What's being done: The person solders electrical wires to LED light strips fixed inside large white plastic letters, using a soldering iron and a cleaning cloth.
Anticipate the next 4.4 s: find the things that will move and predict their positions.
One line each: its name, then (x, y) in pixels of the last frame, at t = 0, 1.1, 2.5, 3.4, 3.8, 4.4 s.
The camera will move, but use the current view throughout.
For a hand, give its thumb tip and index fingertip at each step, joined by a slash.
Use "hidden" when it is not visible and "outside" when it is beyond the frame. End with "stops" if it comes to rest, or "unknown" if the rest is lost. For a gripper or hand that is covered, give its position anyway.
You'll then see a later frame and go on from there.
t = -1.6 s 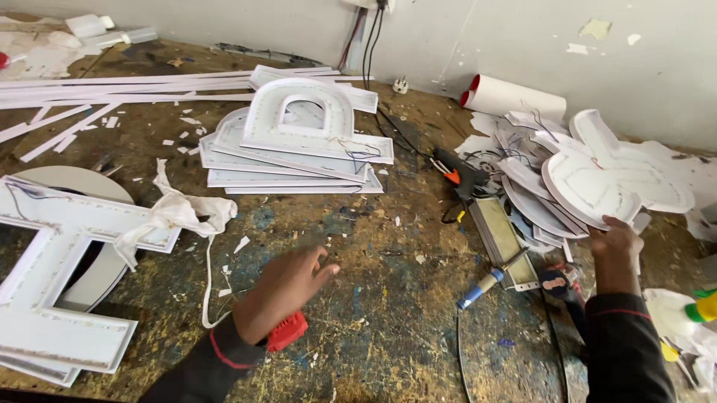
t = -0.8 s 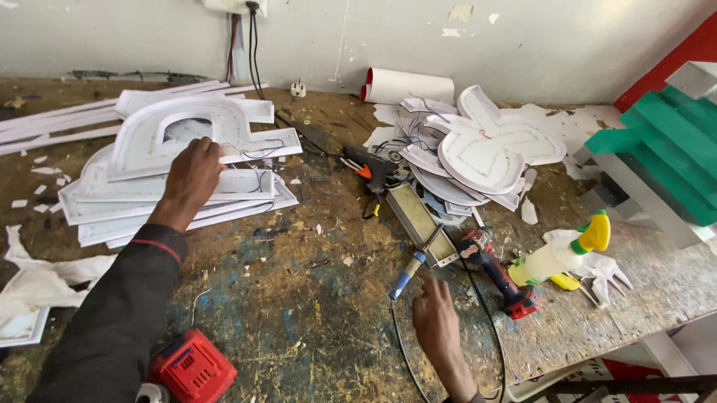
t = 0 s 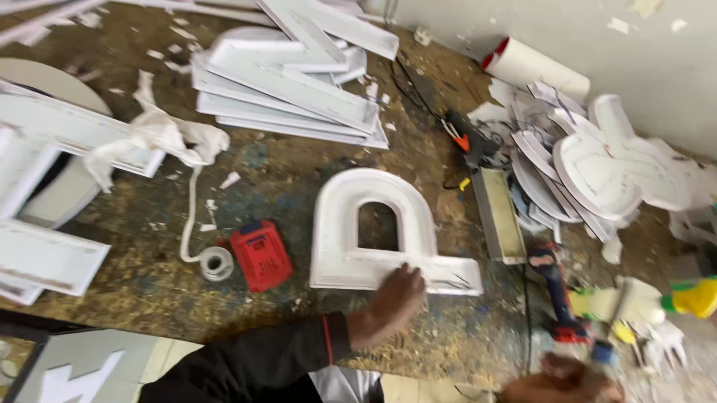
white plastic letter P: (383, 241) (338, 217) (342, 223) (342, 224) (335, 228) (335, 226)
blue-handled soldering iron: (605, 345) (501, 241) (504, 233) (501, 232) (495, 227) (503, 233)
thin blue and black wire: (450, 282) (411, 255) (421, 254) (422, 261) stops
left hand: (402, 309)/(411, 296) (386, 256)/(387, 255) (394, 263)/(391, 262) (375, 258)/(375, 264) (416, 295)/(416, 259) (411, 253)/(416, 255)
right hand: (584, 366)/(589, 373) (522, 237)/(506, 238) (522, 235)/(509, 230) (518, 235)/(505, 230) (513, 233)/(500, 229) (520, 236)/(508, 242)

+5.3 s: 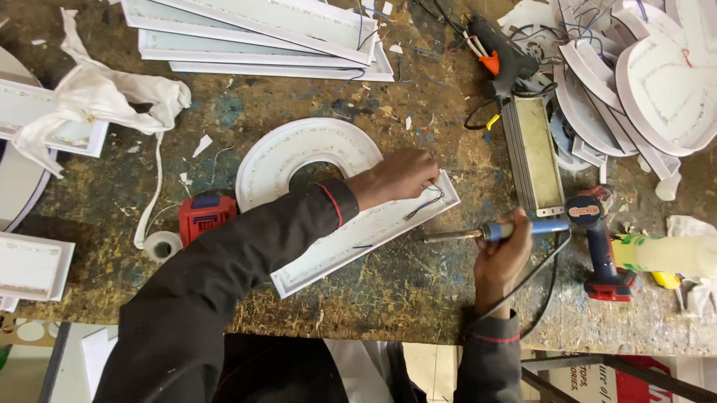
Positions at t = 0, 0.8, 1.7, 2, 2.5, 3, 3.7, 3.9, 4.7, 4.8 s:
blue-handled soldering iron: (493, 232) (475, 197) (470, 192) (470, 191) (472, 192) (471, 192) (472, 196) stops
thin blue and black wire: (428, 199) (421, 171) (416, 168) (416, 168) (414, 165) (417, 168) (420, 167) stops
left hand: (423, 182)/(418, 187) (432, 181)/(431, 178) (431, 178)/(429, 177) (428, 177)/(429, 178) (430, 178)/(428, 179) (431, 180)/(428, 179) (429, 173)/(430, 176) stops
right hand: (523, 215)/(506, 222) (488, 172)/(479, 188) (483, 165)/(476, 183) (483, 166)/(476, 183) (487, 169)/(481, 182) (483, 168)/(477, 182) (486, 171)/(478, 190) (489, 171)/(481, 190) (483, 171)/(471, 192) (481, 173)/(468, 192)

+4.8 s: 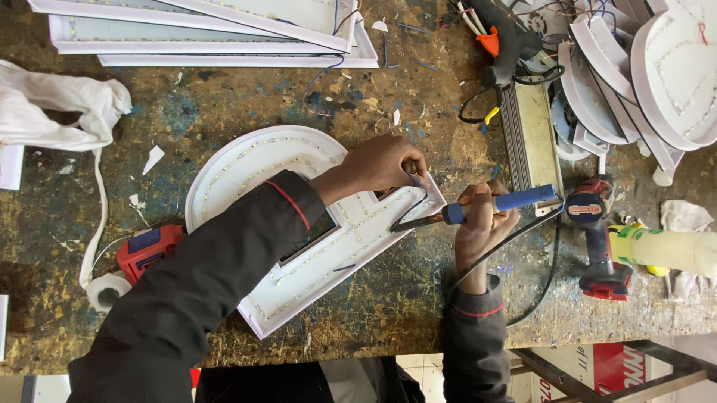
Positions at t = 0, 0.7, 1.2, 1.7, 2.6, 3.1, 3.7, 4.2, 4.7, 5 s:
left hand: (426, 182)/(421, 176) (425, 182)/(422, 177) (426, 180)/(423, 176) (428, 179)/(421, 176) (425, 178)/(420, 174) (423, 176)/(420, 172) (420, 168)/(422, 165) (419, 162)/(420, 165) stops
right hand: (481, 182)/(466, 202) (475, 180)/(463, 202) (491, 189)/(482, 208) (483, 185)/(475, 206) (481, 191)/(474, 209) (487, 191)/(478, 210) (484, 190)/(477, 209) (487, 189)/(477, 209) (488, 190)/(481, 209) (494, 190)/(486, 207)

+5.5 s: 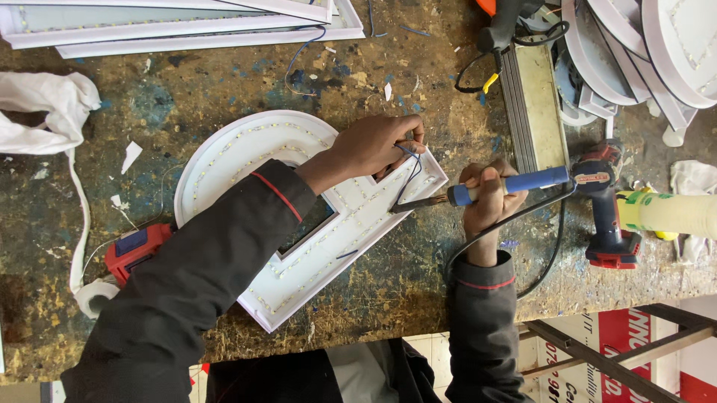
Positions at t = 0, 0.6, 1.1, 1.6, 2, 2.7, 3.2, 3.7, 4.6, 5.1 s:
blue-handled soldering iron: (473, 193) (471, 197) (474, 192) (470, 192) (472, 194) (527, 182) (511, 182) (505, 181) (414, 324) (479, 272)
thin blue and black wire: (416, 168) (414, 169) (415, 169) (411, 169) (406, 154) (393, 84) (365, 100) stops
left hand: (415, 142)/(415, 144) (421, 142)/(421, 138) (414, 133)/(414, 137) (412, 128)/(417, 131) (413, 112)/(414, 115) (374, 125)/(364, 61) (233, 314)/(243, 305) (107, 164)/(120, 151) (271, 247)/(321, 256) (271, 277)/(288, 273)
right hand: (488, 167)/(480, 187) (481, 175)/(470, 193) (492, 167)/(480, 187) (486, 163)/(477, 184) (483, 167)/(473, 188) (565, 174)/(544, 186) (546, 164)/(529, 178) (533, 159)/(520, 180) (321, 355)/(377, 370) (532, 312)/(495, 243)

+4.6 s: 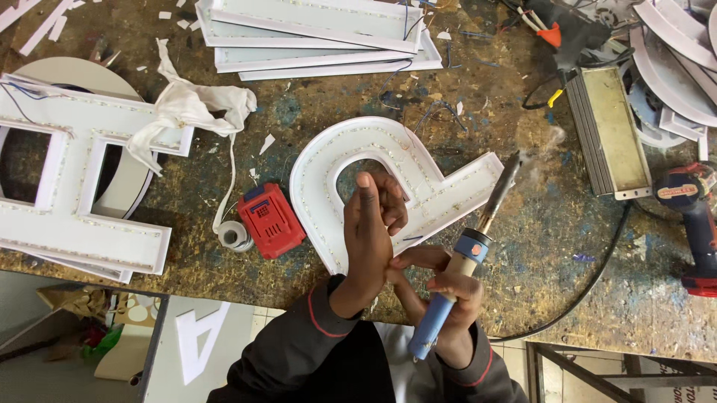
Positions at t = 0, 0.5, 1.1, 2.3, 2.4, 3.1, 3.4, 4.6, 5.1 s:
blue-handled soldering iron: (468, 255) (536, 237) (575, 192) (568, 193) (571, 198) (544, 197) (538, 195) (579, 162) (544, 163)
white cleaning cloth: (190, 109) (190, 109) (190, 109) (190, 109) (190, 109) (190, 109) (190, 109) (208, 90) hidden
left hand: (362, 176)/(396, 199) (359, 199)/(370, 206) (187, 192)/(166, 203) (457, 300)/(441, 246) (429, 253)/(413, 221) (411, 242)/(402, 220) (412, 243)/(401, 222) (190, 108)/(191, 91) unknown
right hand: (386, 278)/(433, 284) (588, 266)/(555, 216) (604, 180)/(583, 195) (598, 174)/(590, 186) (603, 178)/(590, 191) (566, 169)/(553, 182) (556, 170)/(541, 189) (599, 141)/(580, 158) (559, 133)/(537, 158)

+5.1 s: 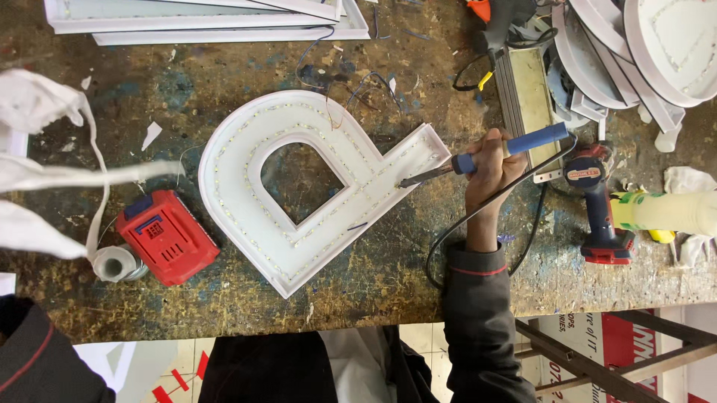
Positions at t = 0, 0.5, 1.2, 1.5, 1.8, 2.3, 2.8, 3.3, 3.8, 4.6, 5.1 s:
blue-handled soldering iron: (479, 159) (477, 162) (429, 176) (424, 169) (417, 167) (432, 161) (457, 159) (449, 159) (444, 159) (425, 161) (437, 164)
white cleaning cloth: hidden hidden (301, 178) (305, 185) (307, 184) (303, 175) (271, 107) (312, 122) (340, 138) (335, 140) (322, 140)
right hand: (494, 130)/(473, 153) (495, 133)/(473, 153) (463, 149)/(435, 162) (455, 147)/(431, 158) (443, 146)/(420, 156) (461, 144)/(442, 151) (474, 147)/(466, 162) (471, 144)/(461, 156) (476, 147)/(452, 148) (458, 148)/(436, 155) (465, 155)/(445, 157)

